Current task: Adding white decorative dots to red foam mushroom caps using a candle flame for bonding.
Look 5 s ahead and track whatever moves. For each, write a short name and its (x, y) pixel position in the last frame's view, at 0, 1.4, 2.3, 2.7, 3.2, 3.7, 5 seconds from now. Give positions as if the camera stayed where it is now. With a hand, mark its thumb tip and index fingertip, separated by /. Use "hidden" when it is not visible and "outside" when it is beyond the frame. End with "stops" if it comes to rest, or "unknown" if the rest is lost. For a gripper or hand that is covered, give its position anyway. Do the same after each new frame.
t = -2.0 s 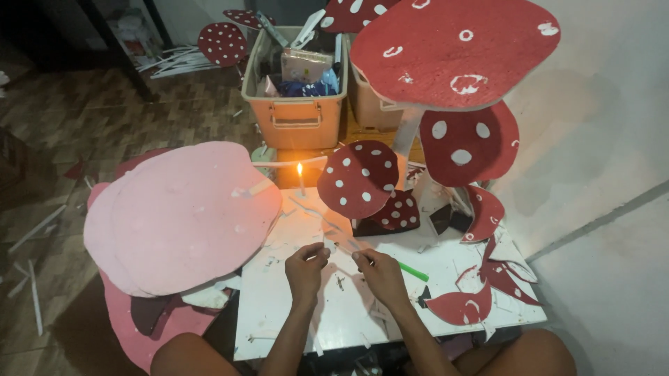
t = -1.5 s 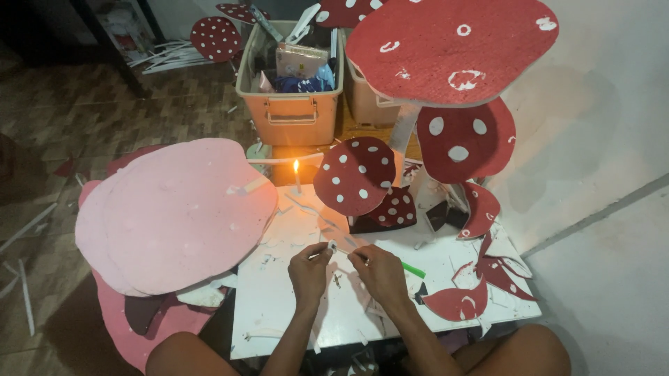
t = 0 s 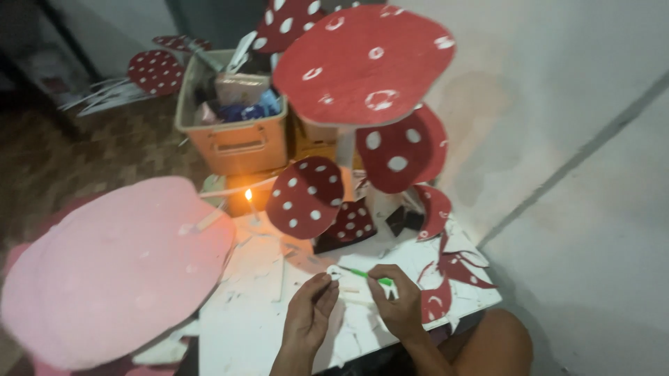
small white foam dot: (333, 272) (445, 140) (437, 140) (437, 139) (435, 142) (437, 150) (437, 150)
left hand: (321, 280)/(325, 276) (391, 187)/(373, 186) (387, 182)/(373, 187) (389, 183)/(374, 186) (388, 184)/(374, 186) (377, 235)/(376, 229) (240, 304)/(251, 307)
right hand: (372, 282)/(372, 276) (461, 133)/(468, 118) (439, 136)/(457, 128) (436, 139)/(453, 133) (440, 133)/(458, 134) (478, 178)/(470, 180) (356, 266)/(362, 277)

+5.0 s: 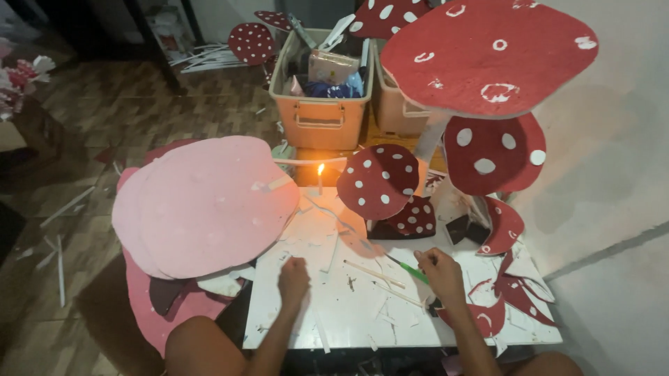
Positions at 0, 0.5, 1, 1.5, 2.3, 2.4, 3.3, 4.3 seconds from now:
thin glue stick: (374, 274) (374, 274) (361, 263) (324, 194) (325, 183) (324, 185) (325, 181) (322, 179)
large white foam oval: hidden hidden hidden (307, 258) (310, 256) (310, 257) (310, 262) (318, 269)
left hand: (298, 261)/(306, 266) (307, 239)/(312, 230) (324, 247)/(318, 240) (316, 257)/(314, 256) (317, 259)/(316, 256) (316, 262)/(316, 260) (312, 261)/(314, 262) (318, 269)/(320, 270)
right hand: (418, 254)/(421, 267) (416, 247)/(423, 264) (370, 270)/(374, 268) (331, 207)/(325, 212) (330, 195)/(326, 196) (329, 201)/(326, 199) (332, 200)/(326, 195) (328, 193)/(322, 195)

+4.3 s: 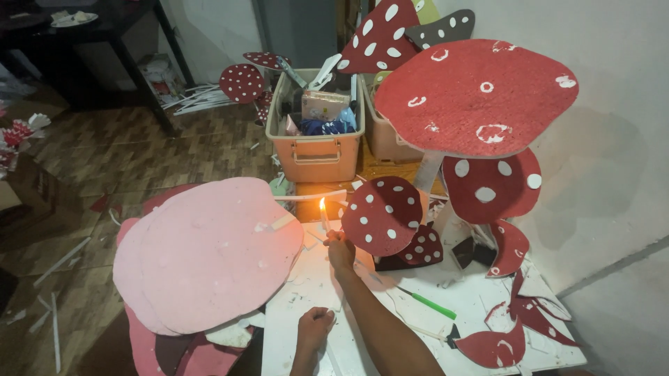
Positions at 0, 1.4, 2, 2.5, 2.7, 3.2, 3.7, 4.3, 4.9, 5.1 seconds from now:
thin glue stick: (327, 221) (326, 222) (327, 220) (329, 219) (328, 219) (325, 224) (366, 309) (391, 316) (389, 325) (364, 346)
large white foam oval: (329, 314) (330, 315) (330, 314) (335, 315) (336, 316) (333, 314) (331, 306) (361, 310) (337, 303) (345, 301)
left hand: (330, 315)/(331, 315) (331, 315)/(331, 315) (332, 315)/(332, 315) (334, 316)/(332, 314) (334, 316)/(333, 315) (332, 314)/(332, 313) (327, 308)/(326, 305) (359, 315)/(359, 309) (329, 305)/(333, 304) (335, 305)/(340, 303)
right hand: (334, 233)/(328, 236) (333, 231)/(333, 231) (332, 232)/(330, 233) (336, 230)/(332, 234) (335, 233)/(331, 233) (329, 238)/(334, 231) (377, 316)/(374, 313) (386, 312)/(392, 314) (394, 325)/(390, 321) (367, 337)/(362, 327)

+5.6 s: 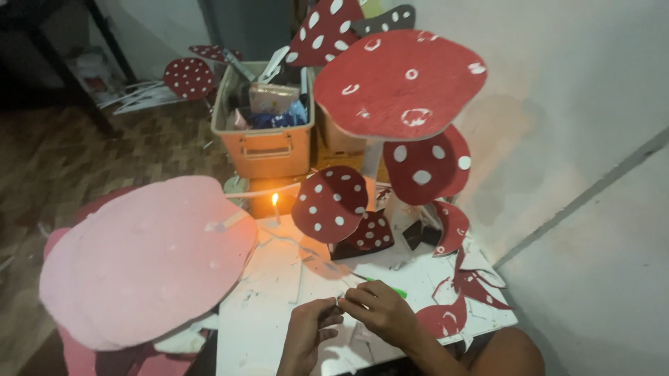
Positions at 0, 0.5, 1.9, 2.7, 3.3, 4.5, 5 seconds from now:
thin glue stick: (329, 322) (397, 327) stops
large white foam oval: (340, 301) (430, 241) (430, 111) (428, 119) (428, 122) (414, 126) (414, 126)
left hand: (329, 301)/(340, 305) (374, 306)/(364, 296) (403, 123)/(398, 127) (419, 115)/(393, 129) (420, 113)/(393, 131) (226, 305)/(218, 296) (255, 297)/(251, 297)
right hand: (352, 305)/(341, 301) (441, 251)/(443, 239) (438, 105)/(439, 107) (433, 110)/(441, 115) (433, 113)/(436, 117) (368, 293)/(370, 290) (371, 290)/(374, 284)

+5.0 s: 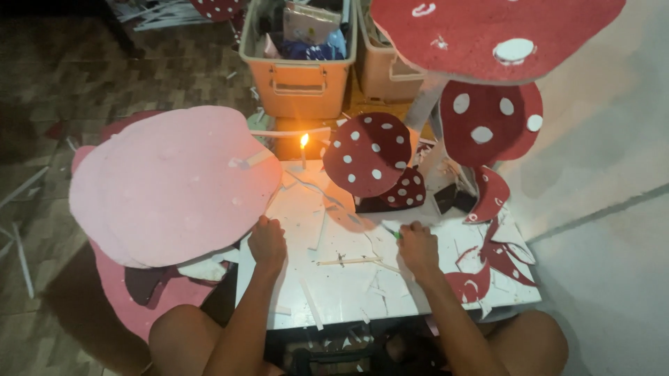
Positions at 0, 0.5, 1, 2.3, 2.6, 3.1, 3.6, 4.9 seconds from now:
thin glue stick: (348, 261) (339, 260) (313, 167) (309, 155) (311, 151) (310, 151) (318, 210) (388, 245)
medium white foam oval: hidden hidden hidden (303, 227) (303, 227) (303, 227) (302, 241) (354, 241)
left hand: (280, 232)/(276, 231) (281, 238)/(278, 233) (280, 234)/(278, 233) (299, 233)/(297, 229) (299, 233)/(297, 230) (301, 233)/(297, 230) (296, 244)/(297, 240) (350, 247)/(350, 241)
right hand: (400, 240)/(403, 234) (357, 262)/(356, 259) (317, 175)/(314, 178) (318, 164)/(313, 167) (318, 165)/(320, 163) (318, 168)/(319, 164) (326, 232)/(314, 237) (391, 258)/(382, 248)

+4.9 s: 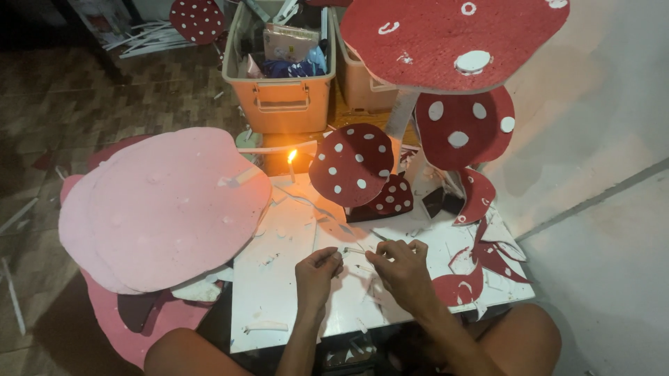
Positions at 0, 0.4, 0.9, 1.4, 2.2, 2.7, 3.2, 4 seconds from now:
thin glue stick: (358, 251) (391, 269) stops
medium white foam oval: (341, 251) (340, 252) (341, 252) (384, 236) (405, 7) (393, 14) (398, 23) (392, 30)
left hand: (337, 257)/(338, 251) (331, 255)/(335, 251) (331, 253)/(335, 251) (358, 238)/(372, 238) (367, 5)/(383, 16) (378, 19)/(372, 28) (392, 19)/(375, 30) (256, 151)/(270, 155)
right hand: (377, 266)/(367, 256) (403, 250)/(395, 239) (369, 253)/(369, 240) (406, 241)/(405, 233) outside/(440, 1) (411, 2)/(416, 4) (406, 2)/(413, 3) (457, 238)/(460, 251)

